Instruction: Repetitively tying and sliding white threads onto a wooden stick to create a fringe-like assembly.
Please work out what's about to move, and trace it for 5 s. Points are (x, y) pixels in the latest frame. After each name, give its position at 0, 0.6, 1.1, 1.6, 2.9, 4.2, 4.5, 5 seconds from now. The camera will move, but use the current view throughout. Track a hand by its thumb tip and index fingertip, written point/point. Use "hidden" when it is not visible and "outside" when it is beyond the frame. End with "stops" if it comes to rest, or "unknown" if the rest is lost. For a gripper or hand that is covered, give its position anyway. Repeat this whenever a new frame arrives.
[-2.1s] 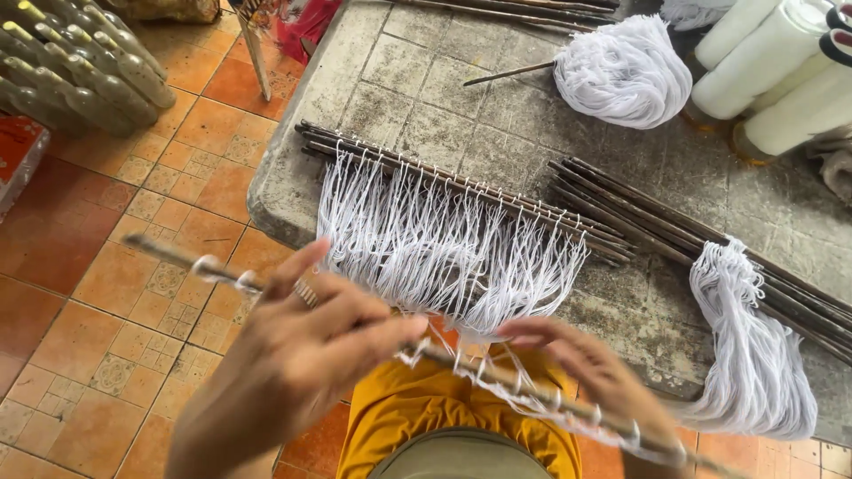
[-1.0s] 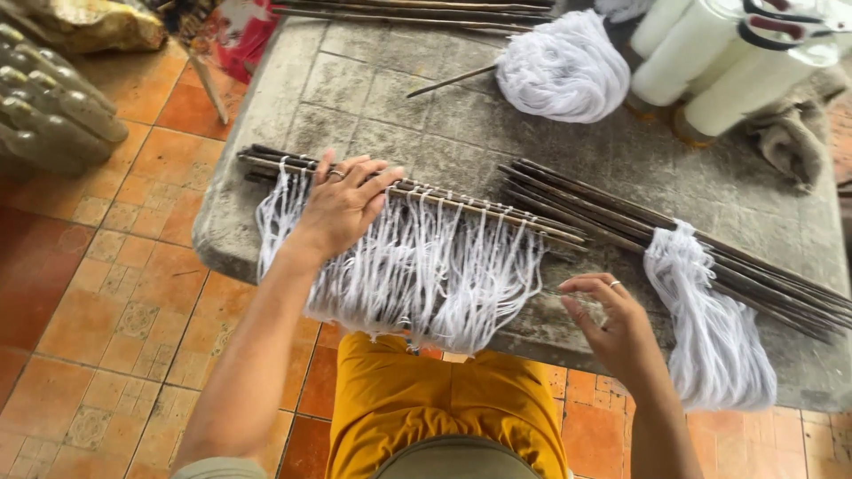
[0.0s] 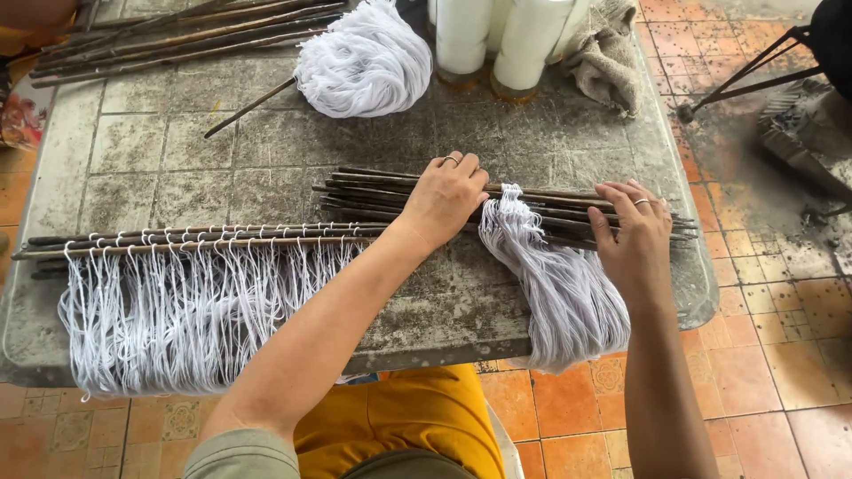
dark-tipped wooden stick with white thread loops: (514, 204) (507, 200) (335, 241) (23, 278) (41, 309) (132, 315) (139, 298) (196, 317)
left hand: (483, 200)/(476, 183) (494, 212)/(479, 197) (222, 271)/(91, 239) (321, 392)/(325, 415) (235, 380)/(244, 369) (192, 359)/(233, 350) (204, 381)/(199, 363) (70, 373)/(99, 344)
right hand: (589, 212)/(597, 189) (583, 228)/(602, 191) (608, 369)/(580, 323) (261, 345)/(260, 334) (292, 360)/(291, 348) (339, 347)/(336, 345) (340, 342)/(348, 340) (396, 341)/(396, 335)

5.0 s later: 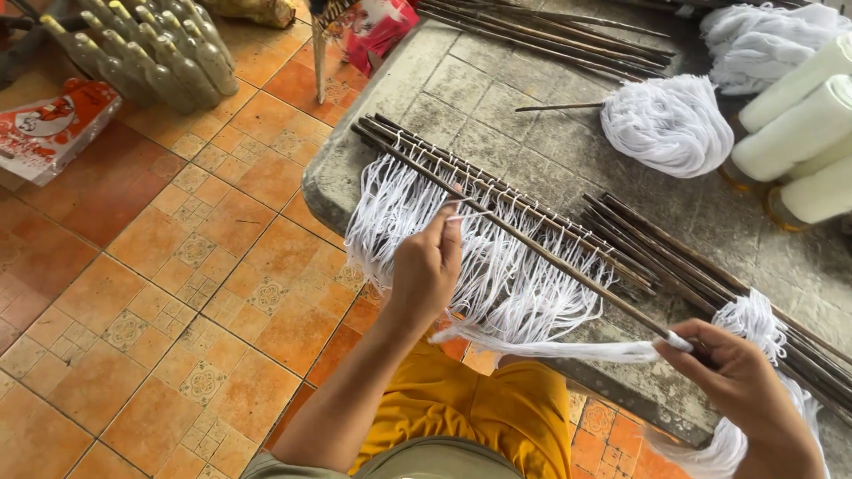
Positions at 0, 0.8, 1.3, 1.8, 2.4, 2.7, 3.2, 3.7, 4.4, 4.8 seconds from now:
dark-tipped wooden stick with white thread loops: (526, 241) (540, 232) (507, 186) (507, 214) (484, 222) (479, 234) (500, 238) (512, 236) (535, 211) (485, 194)
left hand: (454, 227)/(457, 218) (434, 226)/(443, 206) (605, 334)/(611, 325) (504, 248)/(520, 241) (505, 258)/(526, 240) (504, 275)/(500, 213) (395, 203)/(411, 181) (407, 219)/(405, 177) (402, 231)/(399, 217) (607, 322)/(611, 322)
right hand: (660, 356)/(653, 352) (666, 360)/(657, 344) (635, 325)/(635, 328) (640, 337)/(640, 339) (632, 338)/(631, 334) (625, 342)/(625, 333) (646, 343)/(646, 343) (661, 350)/(658, 342) (671, 339)/(671, 322) (634, 326)/(633, 320)

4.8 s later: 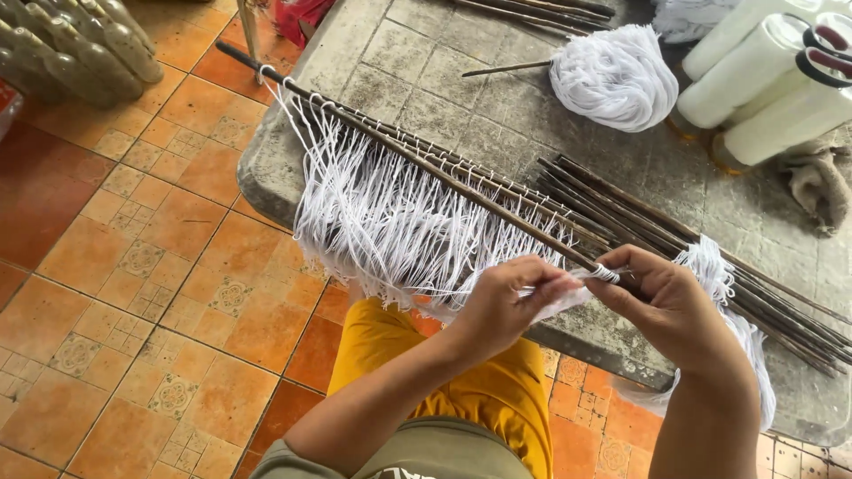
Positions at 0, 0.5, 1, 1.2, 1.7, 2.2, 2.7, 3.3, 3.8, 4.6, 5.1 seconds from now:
dark-tipped wooden stick with white thread loops: (431, 169) (460, 191) (455, 190) (458, 194) (427, 179) (435, 169) (449, 180) (436, 164) (434, 166) (436, 189) (440, 185)
left hand: (566, 290)/(571, 288) (359, 177)/(376, 170) (438, 218)/(424, 195) (400, 193)/(410, 186) (490, 256)/(492, 243) (527, 279)/(530, 270) (382, 177)/(386, 176) (558, 282)/(559, 277) (556, 286)/(565, 280) (520, 260)/(503, 278) (440, 220)/(449, 203)
right hand: (594, 289)/(592, 283) (598, 294)/(596, 284) (596, 294)/(596, 284) (598, 296)/(598, 289) (572, 286)/(569, 284) (569, 279)/(571, 279) (586, 285)/(590, 289) (584, 284)/(578, 277) (581, 285)/(574, 262) (563, 287)/(562, 280) (579, 290)/(576, 274)

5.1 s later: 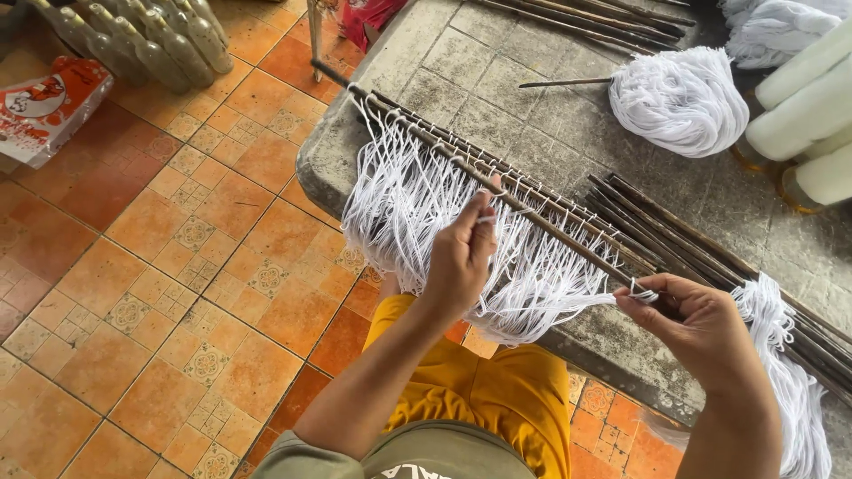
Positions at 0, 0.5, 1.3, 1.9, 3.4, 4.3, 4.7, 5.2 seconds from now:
dark-tipped wooden stick with white thread loops: (493, 188) (506, 188) (493, 161) (508, 161) (498, 176) (490, 178) (490, 177) (482, 171)
left hand: (489, 222)/(500, 206) (446, 209)/(462, 193) (601, 300)/(605, 293) (598, 310)/(602, 303) (492, 214)/(498, 217) (512, 232)/(526, 237) (515, 240)/(513, 231) (548, 259)/(559, 270)
right hand: (623, 309)/(622, 292) (636, 307)/(639, 295) (622, 305)/(623, 291) (628, 297)/(629, 282) (622, 307)/(621, 301) (617, 300)/(611, 296) (622, 299)/(624, 286) (611, 298)/(613, 295)

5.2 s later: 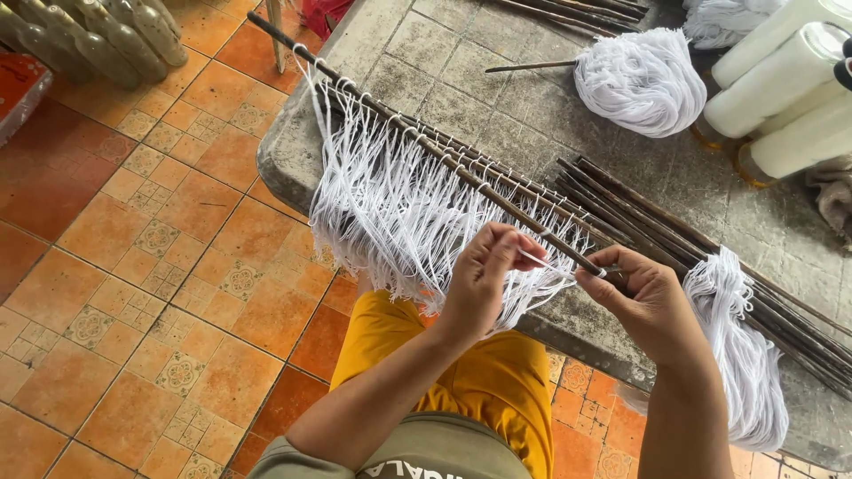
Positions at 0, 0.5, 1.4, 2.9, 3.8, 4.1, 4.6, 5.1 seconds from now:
dark-tipped wooden stick with white thread loops: (447, 158) (467, 156) (477, 148) (465, 163) (461, 158) (455, 172) (481, 141) (491, 166)
left hand: (517, 245)/(528, 256) (477, 254)/(500, 258) (585, 304)/(585, 298) (538, 266)/(542, 267) (511, 308)/(518, 261) (548, 302)/(546, 227) (505, 305)/(484, 314) (528, 350)/(546, 319)
right hand: (580, 280)/(582, 277) (592, 275)/(598, 268) (598, 292)/(594, 279) (590, 294)/(597, 273) (679, 253)/(658, 277) (660, 257)/(649, 287) (742, 281)/(710, 303) (749, 272)/(713, 294)

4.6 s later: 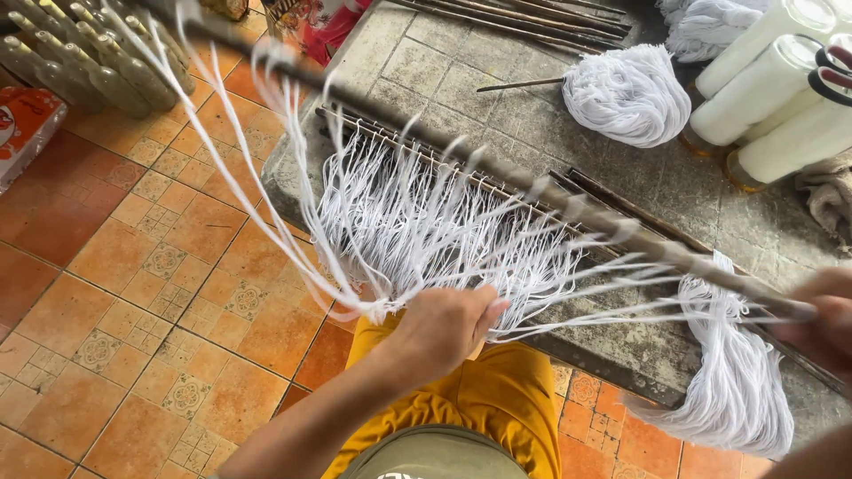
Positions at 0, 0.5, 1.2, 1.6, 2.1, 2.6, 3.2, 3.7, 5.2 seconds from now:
dark-tipped wooden stick with white thread loops: (473, 157) (483, 180) (485, 181) (489, 185) (496, 187) (497, 194) (504, 189) (484, 332) (474, 172)
left hand: (501, 313)/(482, 323) (522, 353)/(537, 323) (449, 247)/(414, 180) (458, 252)/(426, 183) (379, 201)/(332, 143) (376, 201)/(350, 150) (369, 209)/(354, 168) (386, 268)/(393, 259) (436, 175)/(444, 141)
right hand: (727, 282)/(699, 304) (731, 272)/(700, 295) (706, 263)/(685, 292) (712, 269)/(691, 296) (716, 272)/(696, 299) (711, 273)/(693, 301) (729, 284)/(709, 312) (737, 368)/(721, 348) (589, 234)/(589, 229)

